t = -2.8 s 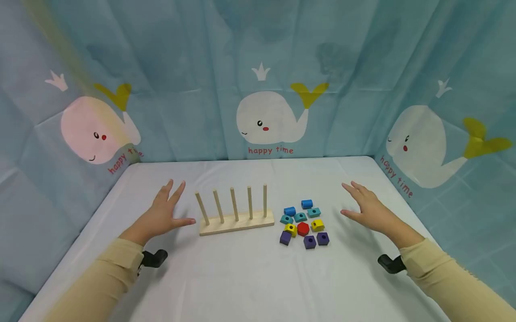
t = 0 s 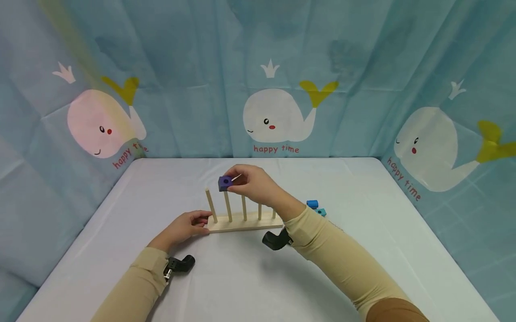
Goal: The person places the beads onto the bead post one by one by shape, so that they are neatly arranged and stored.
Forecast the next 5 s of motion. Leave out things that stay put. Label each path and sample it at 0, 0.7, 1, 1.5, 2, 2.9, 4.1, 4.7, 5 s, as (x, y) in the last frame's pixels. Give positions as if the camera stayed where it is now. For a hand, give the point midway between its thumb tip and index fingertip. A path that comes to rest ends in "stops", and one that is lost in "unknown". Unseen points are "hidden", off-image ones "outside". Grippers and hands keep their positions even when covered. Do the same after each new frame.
purple wooden bead: (225, 183) (207, 185) (207, 185) (209, 200) (214, 213) (215, 219) stops
right hand: (220, 186) (200, 185) (200, 185) (207, 198) (209, 214) (213, 220) (264, 220) (305, 228) (309, 237)

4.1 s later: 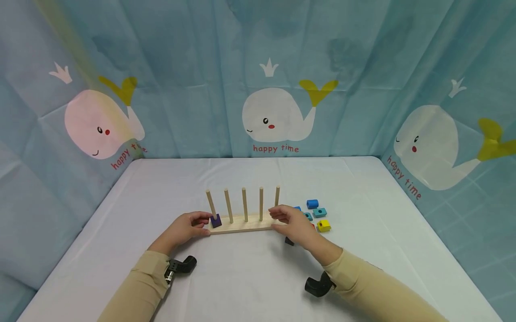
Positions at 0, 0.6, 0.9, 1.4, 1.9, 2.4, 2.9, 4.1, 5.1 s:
purple wooden bead: (315, 242) (315, 242) (315, 242) (316, 243) (311, 236) (294, 201) (267, 181) (222, 186) (208, 187)
right hand: (265, 221) (306, 228) (310, 237) (311, 246) (307, 240) (290, 205) (261, 185) (217, 186) (201, 188)

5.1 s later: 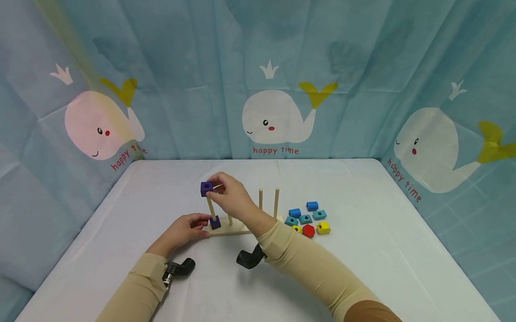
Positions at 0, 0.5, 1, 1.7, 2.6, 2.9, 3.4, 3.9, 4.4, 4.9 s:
purple wooden bead: (207, 189) (208, 198) (212, 212) (214, 217) stops
right hand: (200, 189) (205, 193) (207, 212) (210, 216) (231, 220) (255, 225) (289, 232) (292, 239) (282, 246) (283, 249)

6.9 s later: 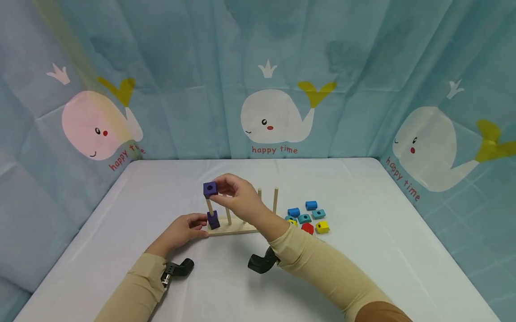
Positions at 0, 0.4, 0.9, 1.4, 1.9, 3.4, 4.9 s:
purple wooden bead: (210, 189) (206, 187) (205, 189) (205, 185) (206, 194) (211, 211) (212, 210)
right hand: (204, 191) (199, 189) (197, 190) (197, 188) (203, 193) (208, 209) (301, 214)

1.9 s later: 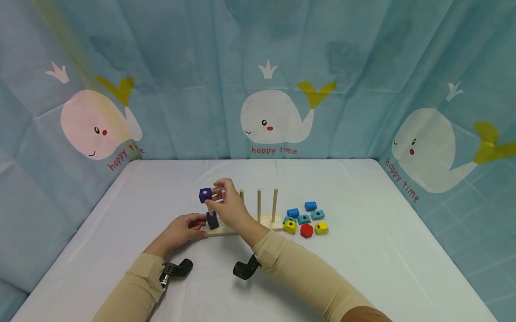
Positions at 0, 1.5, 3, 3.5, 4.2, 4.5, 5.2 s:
purple wooden bead: (206, 194) (211, 211) stops
yellow wooden bead: (322, 228) (322, 228) (322, 228) (322, 228) (322, 228) (323, 227) (316, 212)
right hand: (202, 193) (207, 210) (300, 215) (316, 224) (315, 228) (316, 227) (309, 212)

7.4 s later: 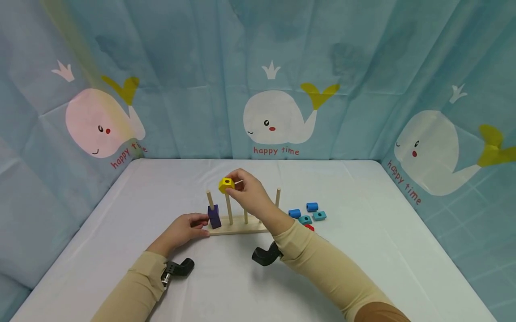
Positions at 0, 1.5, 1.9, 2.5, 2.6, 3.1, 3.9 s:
yellow wooden bead: (227, 185) (230, 213) (231, 218) stops
right hand: (219, 186) (225, 215) (227, 218) (228, 212) (229, 210) (237, 209) (282, 218)

